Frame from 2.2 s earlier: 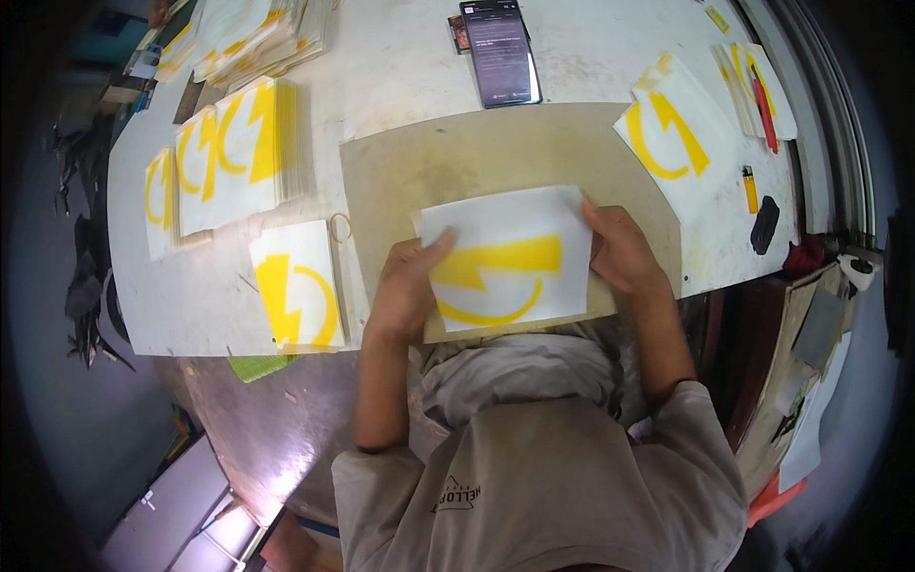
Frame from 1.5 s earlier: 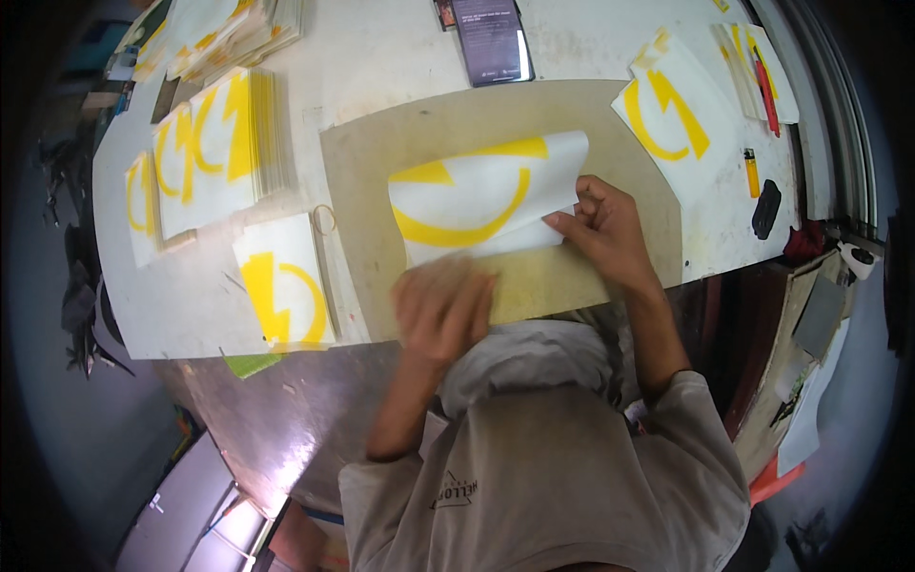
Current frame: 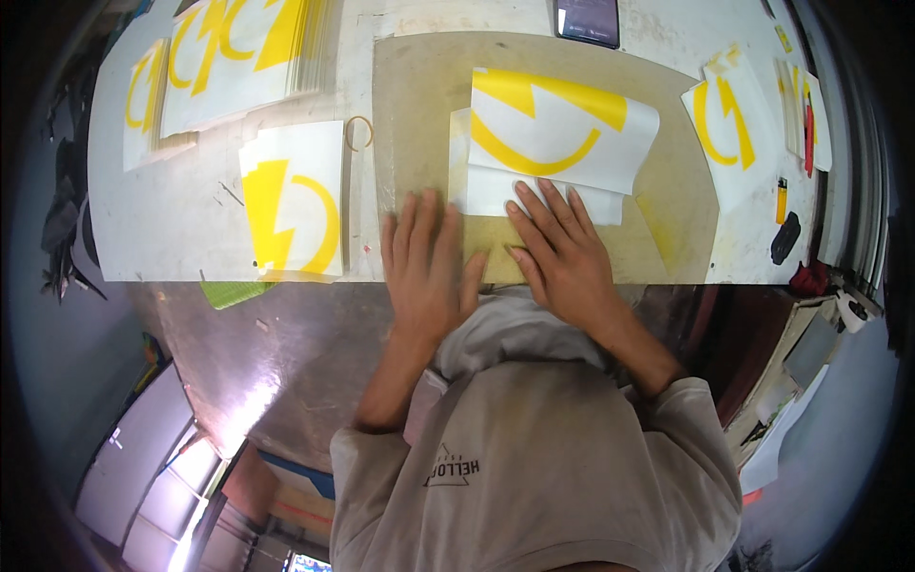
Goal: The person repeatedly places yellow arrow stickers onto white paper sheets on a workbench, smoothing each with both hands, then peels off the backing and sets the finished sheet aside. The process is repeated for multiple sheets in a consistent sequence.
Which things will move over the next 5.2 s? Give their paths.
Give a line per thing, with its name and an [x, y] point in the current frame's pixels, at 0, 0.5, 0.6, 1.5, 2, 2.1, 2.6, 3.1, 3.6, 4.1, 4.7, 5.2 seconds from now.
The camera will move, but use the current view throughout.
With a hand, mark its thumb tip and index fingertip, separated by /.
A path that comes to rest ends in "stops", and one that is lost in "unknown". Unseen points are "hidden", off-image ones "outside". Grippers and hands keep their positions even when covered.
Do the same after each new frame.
white paper bag with yellow logo: [550, 147] [555, 140] [551, 142] [555, 145] [542, 142] [545, 144] [544, 146] [537, 175] stops
left hand: [486, 254]/[464, 204] [525, 260]/[512, 212] [527, 260]/[514, 209] [501, 215]/[490, 77] [496, 224]/[480, 70] [502, 234]/[477, 82] [523, 214]/[528, 151] [515, 252]/[517, 221] [512, 251]/[518, 225] [495, 253]/[501, 225] [536, 276]/[519, 222] [541, 233]/[541, 192]
right hand: [516, 255]/[512, 207] [503, 188]/[495, 137] [501, 159]/[499, 104] [493, 149]/[495, 60] [541, 178]/[590, 112] [506, 269]/[536, 188] [591, 205]/[588, 162] [574, 248]/[578, 218] [577, 246]/[579, 219] [578, 247]/[580, 222] [593, 242]/[602, 212] [545, 143]/[541, 122]

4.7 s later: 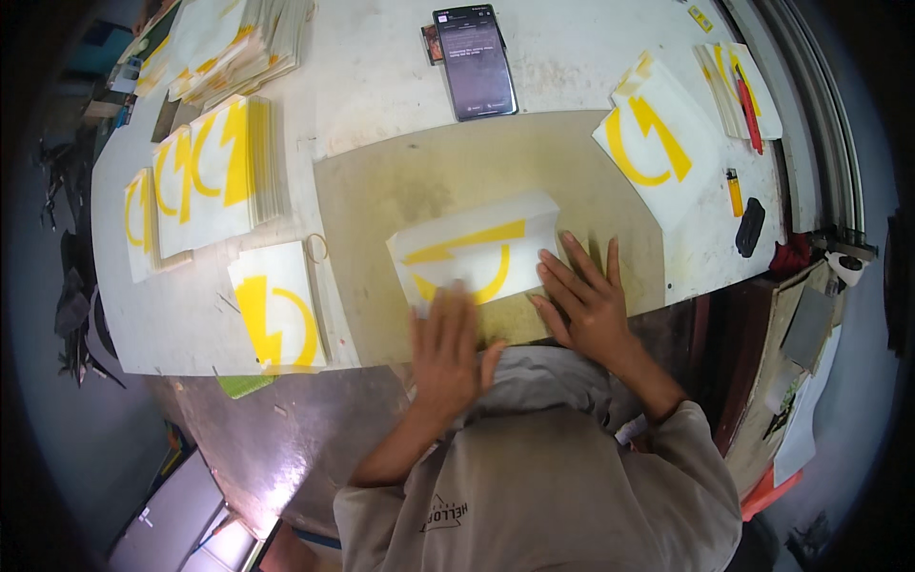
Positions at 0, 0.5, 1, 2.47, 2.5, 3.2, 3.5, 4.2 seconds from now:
white paper bag with yellow logo: [476, 253] [472, 257] [475, 253] [490, 255] [491, 255] [486, 271] [485, 267] [267, 295]
translucent yellow plastic scraper: hidden hidden hidden [454, 321] [452, 318] [526, 341] [511, 316] [617, 255]
left hand: [497, 341]/[469, 298] [492, 303]/[482, 268] [486, 292]/[442, 235] [458, 236]/[475, 203] [461, 239]/[475, 204] [488, 312]/[482, 263] [490, 340]/[489, 277] [298, 351]/[295, 345]
right hand: [544, 300]/[546, 271] [473, 225]/[464, 208] [545, 244]/[554, 198] [487, 309]/[473, 290] [484, 320]/[468, 303] [555, 353]/[542, 338] [537, 324]/[526, 305] [648, 201]/[662, 169]

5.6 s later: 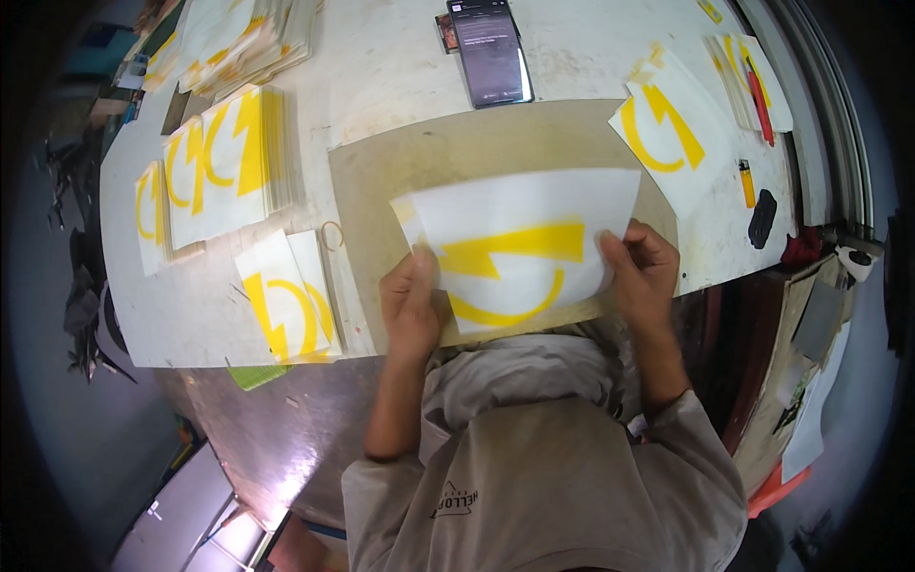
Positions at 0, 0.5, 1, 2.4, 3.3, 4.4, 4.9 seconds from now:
white paper bag with yellow logo: [518, 249] [522, 259] [497, 271] [475, 220] [476, 228] [478, 244] [469, 230]
left hand: [417, 251]/[447, 246] [441, 262]/[461, 251] [450, 264]/[460, 243] [450, 276]/[388, 236] [470, 299]/[481, 266] [522, 323]/[481, 280] [475, 293]/[462, 268]
right hand: [600, 238]/[601, 238] [586, 252]/[558, 225] [548, 231]/[528, 229] [548, 243]/[551, 231] [551, 248]/[567, 231] [495, 332]/[489, 301] [450, 235]/[428, 187]

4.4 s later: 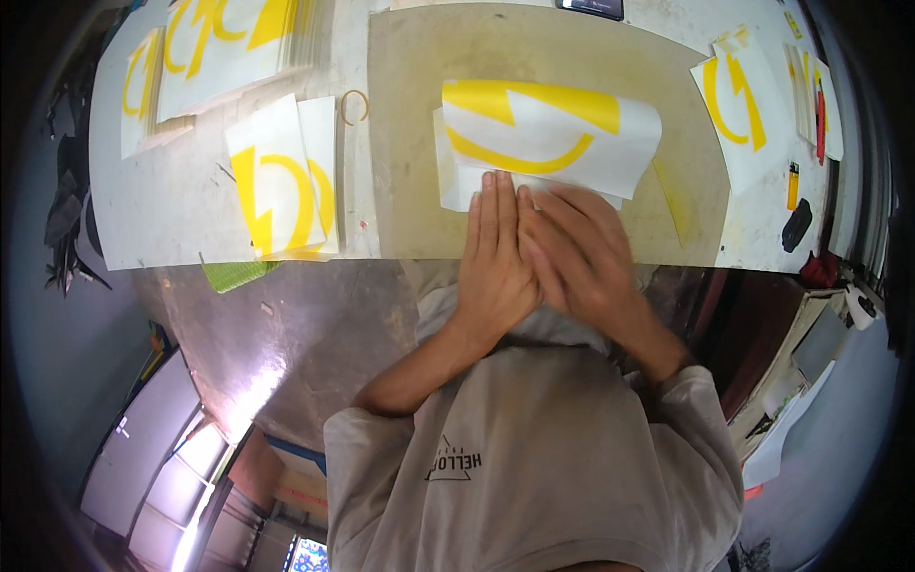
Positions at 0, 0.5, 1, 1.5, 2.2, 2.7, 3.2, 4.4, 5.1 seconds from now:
white paper bag with yellow logo: [545, 144] [538, 128] [537, 129] [532, 131] [532, 138] [524, 141] [524, 142] [543, 142] [543, 139]
translucent yellow plastic scraper: [672, 200] [672, 200] [672, 200] [672, 200] [672, 200] [672, 200] [672, 200] [672, 200] [610, 192]
left hand: [551, 251]/[517, 193] [509, 205]/[502, 174] [513, 203]/[479, 135] [512, 203]/[471, 119] [485, 225]/[453, 68] [482, 227]/[448, 64] unknown
right hand: [530, 254]/[532, 217] [496, 134]/[482, 76] [489, 172]/[481, 109] [486, 162]/[479, 84] [630, 158]/[628, 139] [554, 165]/[533, 137] [515, 163]/[487, 132] [563, 271]/[575, 211] [608, 226]/[622, 210]

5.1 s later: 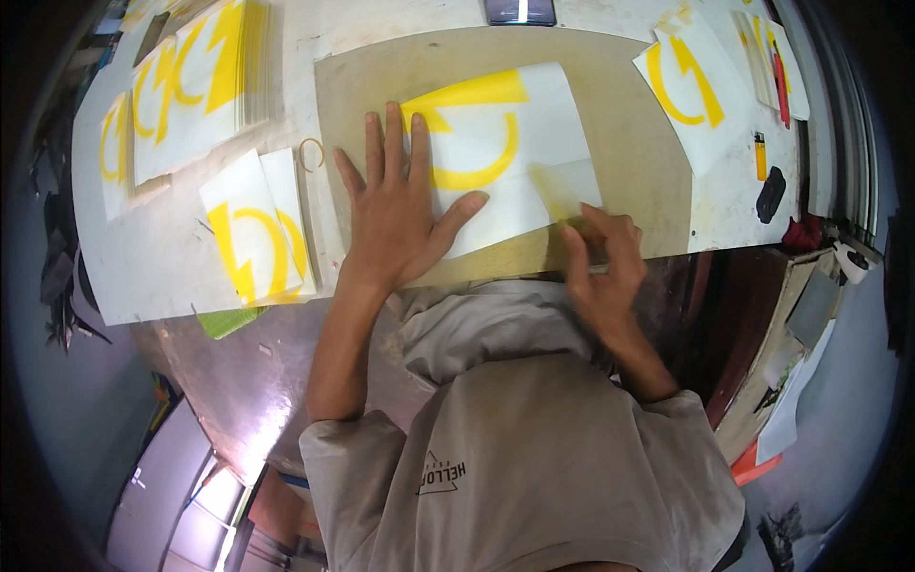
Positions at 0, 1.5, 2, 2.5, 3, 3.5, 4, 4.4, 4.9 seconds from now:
white paper bag with yellow logo: [493, 157] [494, 153] [488, 153] [492, 153] [492, 176] [494, 183] stops
translucent yellow plastic scraper: [560, 200] [467, 124] [433, 119] [618, 96] [613, 101] stops
left hand: [475, 199]/[410, 118] [479, 244]/[401, 111] [484, 248]/[383, 116] [469, 231]/[423, 114] [464, 216]/[468, 180] [472, 258]/[479, 232] [472, 257]/[477, 236] [460, 260]/[464, 236] [437, 270]/[434, 247]
right hand: [571, 232]/[581, 214] [486, 146]/[477, 119] [455, 136]/[451, 107] [621, 125]/[647, 98] [546, 204]/[530, 175] [542, 244]/[541, 227] [543, 246]/[539, 224] [546, 247]/[544, 224] [548, 246]/[548, 216]

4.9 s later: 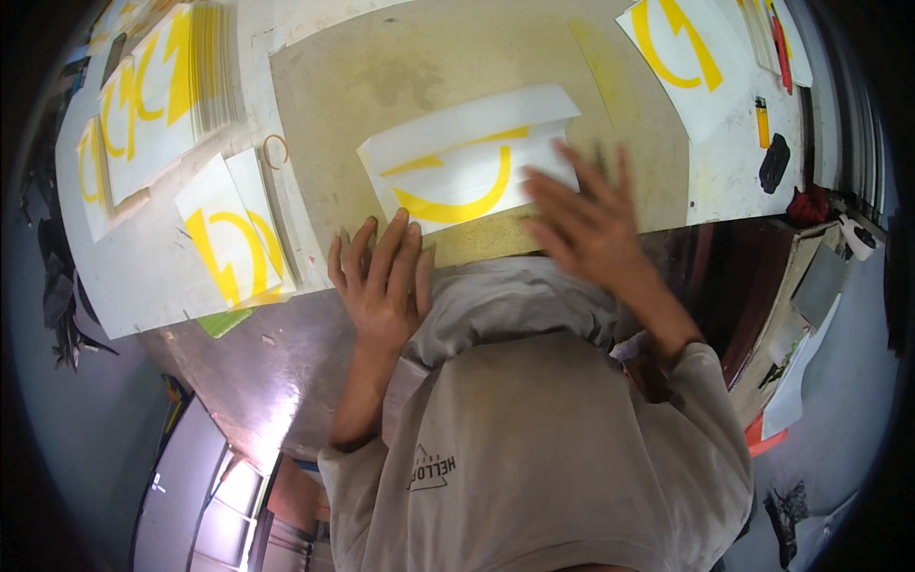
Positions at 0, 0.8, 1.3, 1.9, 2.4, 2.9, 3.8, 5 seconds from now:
white paper bag with yellow logo: [472, 160] [479, 162] [469, 162] [492, 156] [489, 155] [496, 152] [495, 162] [475, 166]
translucent yellow plastic scraper: [595, 63] [595, 63] [595, 63] [589, 74] [559, 157] [455, 165] [460, 258] [514, 226]
left hand: [418, 253]/[414, 230] [447, 218]/[435, 169] [447, 220]/[418, 145] [466, 219]/[426, 147] [467, 219]/[425, 146] [468, 220]/[409, 142] [451, 161]/[476, 126] [476, 256]/[472, 184]
right hand: [535, 222]/[534, 191] [463, 122]/[449, 90] [525, 168]/[545, 108] [595, 106]/[629, 98] [566, 181]/[584, 161] [514, 198]/[508, 171] [517, 277]/[489, 251] [552, 231]/[549, 208]

